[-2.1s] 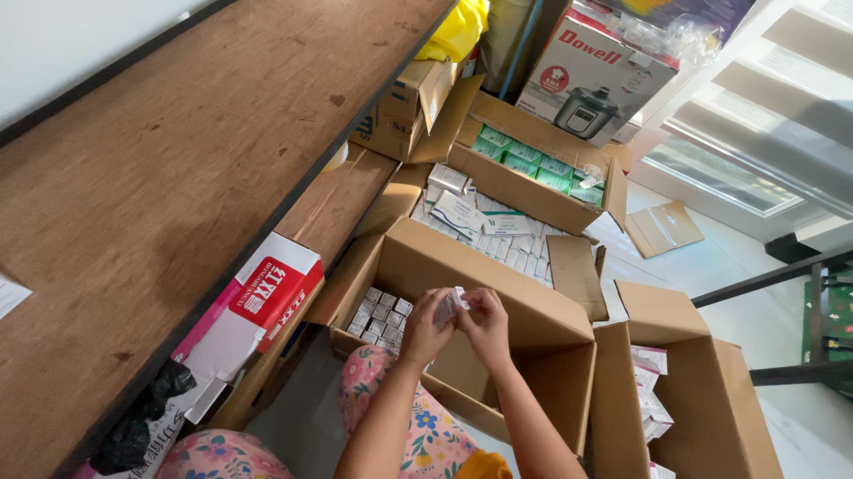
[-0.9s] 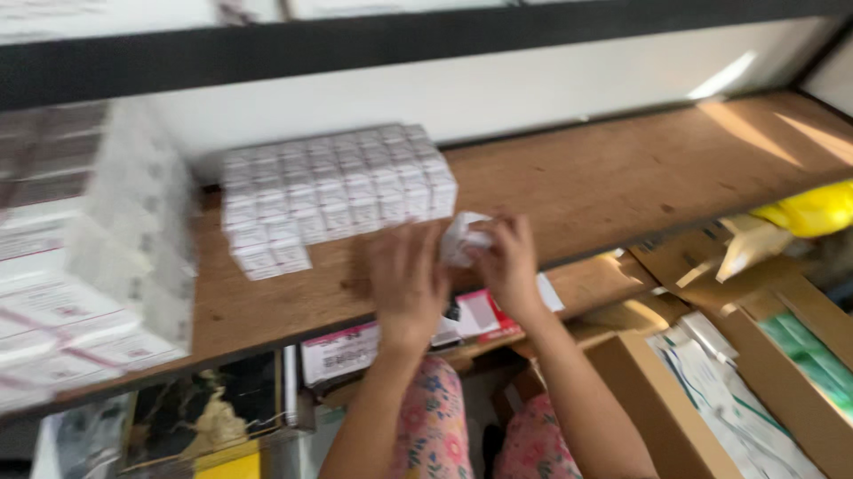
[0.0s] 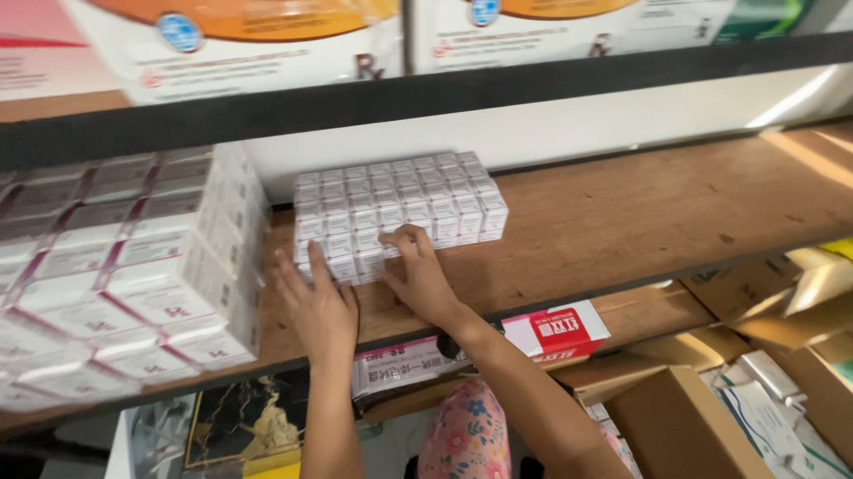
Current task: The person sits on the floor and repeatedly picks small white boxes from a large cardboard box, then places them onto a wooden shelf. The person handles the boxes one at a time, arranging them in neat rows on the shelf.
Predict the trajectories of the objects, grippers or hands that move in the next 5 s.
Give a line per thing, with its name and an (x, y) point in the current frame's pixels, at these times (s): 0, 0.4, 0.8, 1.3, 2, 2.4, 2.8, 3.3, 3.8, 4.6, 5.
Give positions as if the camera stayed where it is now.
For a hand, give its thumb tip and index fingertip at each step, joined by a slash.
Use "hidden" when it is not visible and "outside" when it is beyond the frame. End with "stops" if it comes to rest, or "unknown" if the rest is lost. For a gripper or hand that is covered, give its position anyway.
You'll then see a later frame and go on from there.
left hand: (343, 281)/(310, 241) (626, 381)/(639, 338) outside/(710, 456) (694, 478)/(697, 450) outside outside/(705, 475) outside/(714, 471) outside/(719, 469) outside/(712, 470) outside/(712, 458) outside/(713, 473)
right hand: (383, 273)/(384, 239) (646, 362)/(666, 344) outside outside outside outside outside outside outside outside outside

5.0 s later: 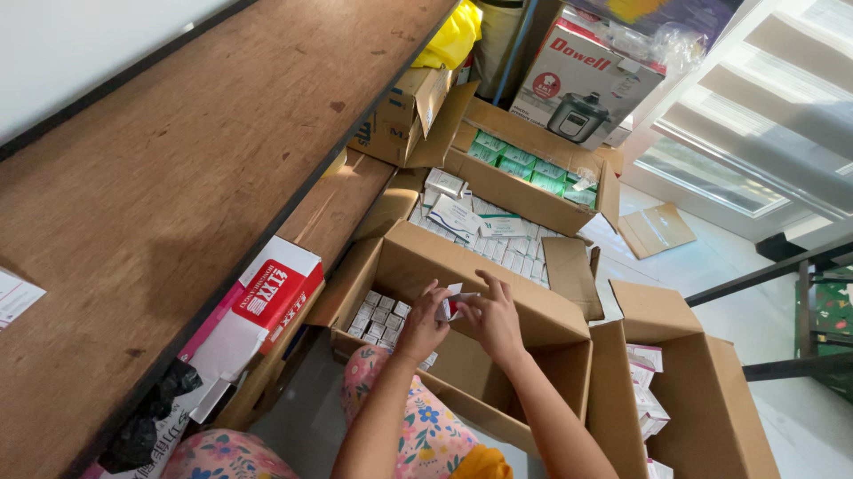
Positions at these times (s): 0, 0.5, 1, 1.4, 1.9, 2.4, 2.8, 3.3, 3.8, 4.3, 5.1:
small white medicine box: (449, 306) (448, 311) (446, 306) (445, 303) (443, 305) (444, 305) (434, 280) outside outside hidden hidden
left hand: (444, 321)/(447, 291) (447, 322)/(450, 301) (446, 319)/(445, 296) (446, 316)/(438, 286) (447, 317)/(441, 289) (448, 317)/(442, 285) (438, 288)/(421, 256) outside outside (428, 302)/(428, 273) (443, 310)/(437, 290)
right hand: (462, 306)/(463, 299) (460, 317)/(458, 306) (475, 312)/(472, 295) (461, 311)/(461, 288) (455, 306)/(455, 288) (456, 302)/(455, 292) (437, 290)/(436, 267) outside outside (435, 312)/(436, 304) (438, 353)/(441, 355)

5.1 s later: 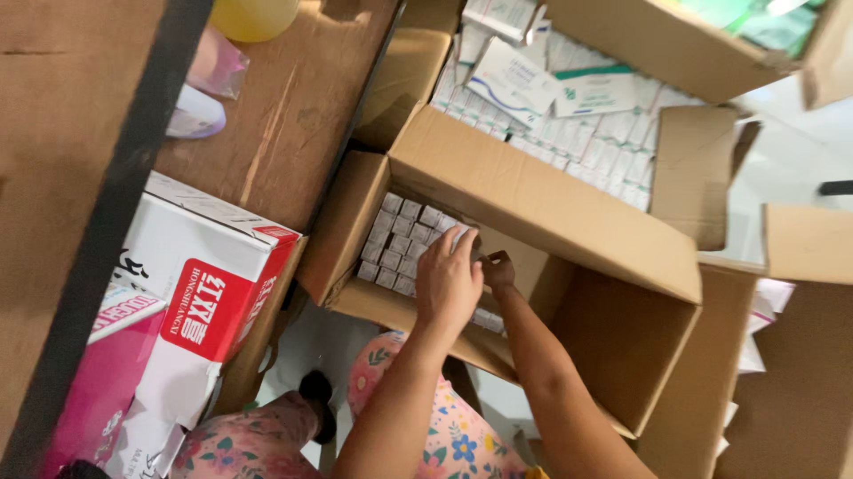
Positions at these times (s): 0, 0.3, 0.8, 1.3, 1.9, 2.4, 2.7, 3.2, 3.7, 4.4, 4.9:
small white medicine box: (477, 255) (517, 289) (506, 348) (503, 350) (511, 348) (505, 356) (504, 357) (504, 338) (502, 355) (491, 347) (490, 345)
red-capped glass vial: hidden hidden hidden hidden hidden (509, 358) (512, 367) (529, 373) (504, 355) hidden hidden
left hand: (478, 265)/(472, 230) (508, 320)/(527, 270) (512, 356)/(513, 314) (496, 359)/(490, 325) (501, 354)/(503, 335) (490, 350)/(498, 333) (479, 345)/(509, 340) (494, 344)/(500, 336) (487, 348)/(495, 332) (492, 349)/(491, 323) (496, 343)/(493, 309)
right hand: (477, 257)/(480, 255) (544, 272)/(529, 266) (527, 363)/(526, 328) (537, 367)/(536, 353) (542, 338)/(539, 324) (522, 375)/(526, 370) (522, 379)/(521, 359) (543, 387)/(551, 372) (515, 386)/(524, 372) (505, 359)/(512, 331) (505, 363)/(507, 338)

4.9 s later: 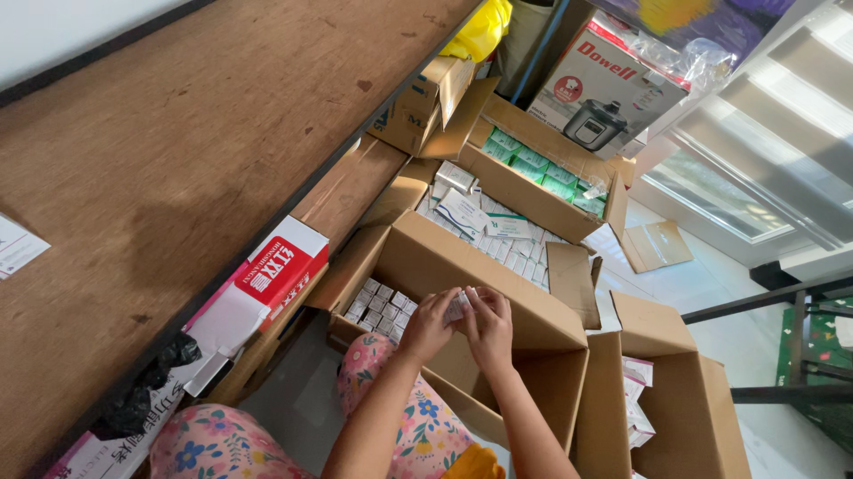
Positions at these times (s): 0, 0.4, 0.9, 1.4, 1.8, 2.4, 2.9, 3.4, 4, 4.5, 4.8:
small white medicine box: (457, 307) (437, 259) outside hidden hidden hidden hidden hidden hidden hidden hidden
left hand: (459, 320)/(457, 289) (424, 276)/(414, 236) outside (107, 338)/(25, 271) (451, 302)/(455, 270) (445, 300)/(437, 276) (464, 334)/(463, 296) (457, 337)/(466, 292) (459, 331)/(463, 292) (457, 320)/(452, 282) (462, 322)/(464, 297)
right hand: (467, 308)/(467, 289) (431, 278)/(432, 244) outside (107, 292)/(77, 244) (448, 315)/(449, 303) (403, 370)/(407, 361) (470, 318)/(466, 314) (472, 326)/(471, 307) (489, 304)/(482, 282) (483, 316)/(483, 311) (480, 322)/(477, 296)

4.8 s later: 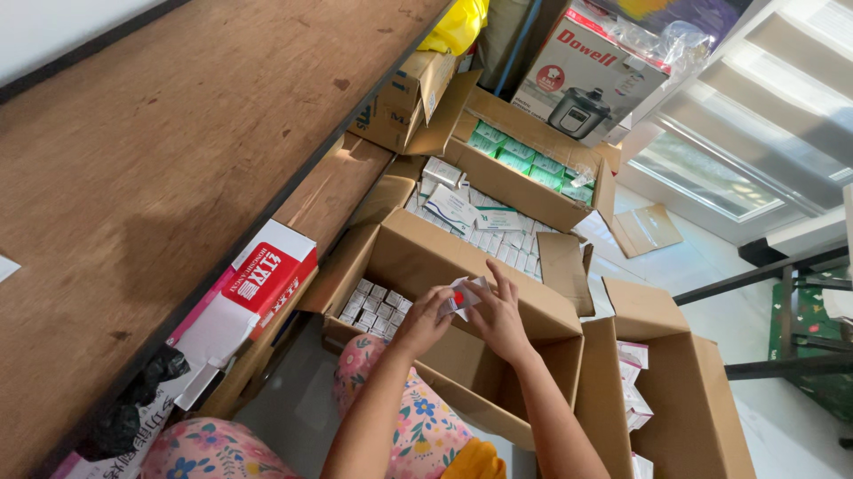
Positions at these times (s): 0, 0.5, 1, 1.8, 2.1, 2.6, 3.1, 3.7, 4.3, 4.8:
small white medicine box: (460, 298) (455, 305) (456, 302) (460, 299) (456, 298) (452, 303) (452, 304) (449, 278) outside hidden
left hand: (452, 314)/(453, 288) (450, 316)/(460, 295) (451, 315)/(453, 292) (452, 315)/(451, 289) (446, 313)/(446, 278) (449, 317)/(448, 282) (452, 316)/(450, 284) (447, 293)/(439, 260) outside (143, 339)/(52, 278)
right hand: (469, 313)/(465, 287) (467, 317)/(465, 299) (478, 308)/(481, 293) (468, 298)/(481, 276) (468, 295)/(475, 275) (458, 305)/(460, 285) (459, 302)/(459, 286) (454, 274)/(456, 260) outside (136, 289)/(107, 243)

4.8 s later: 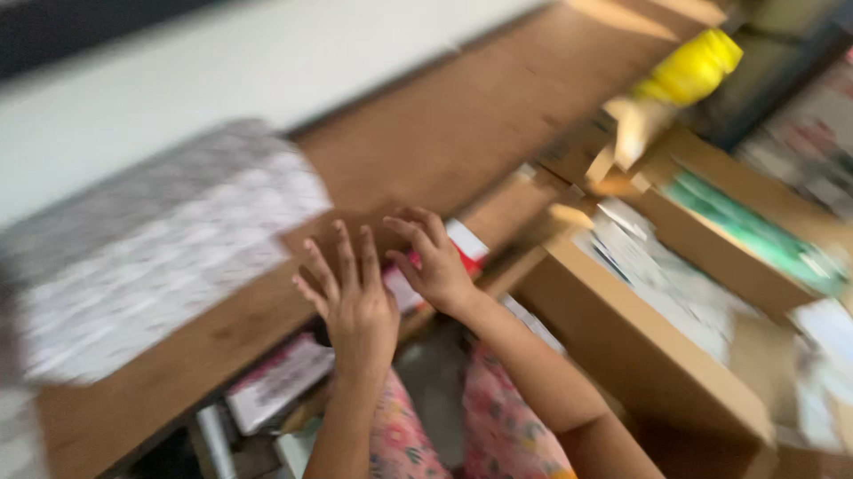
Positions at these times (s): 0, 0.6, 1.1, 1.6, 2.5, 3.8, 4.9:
small white medicine box: hidden outside (635, 441) (654, 392) (623, 351) (609, 358) (620, 358)
left hand: (390, 290)/(366, 237) (630, 403)/(638, 369) (622, 402)/(621, 373) (644, 403)/(660, 366) (612, 368)/(614, 324) (589, 371)/(613, 354) (594, 370)/(619, 342)
right hand: (396, 257)/(395, 223) (624, 443)/(621, 423) (589, 468)/(590, 468) (664, 410)/(666, 378) (658, 378)/(638, 352) (643, 386)/(648, 360) (631, 370)/(636, 369)

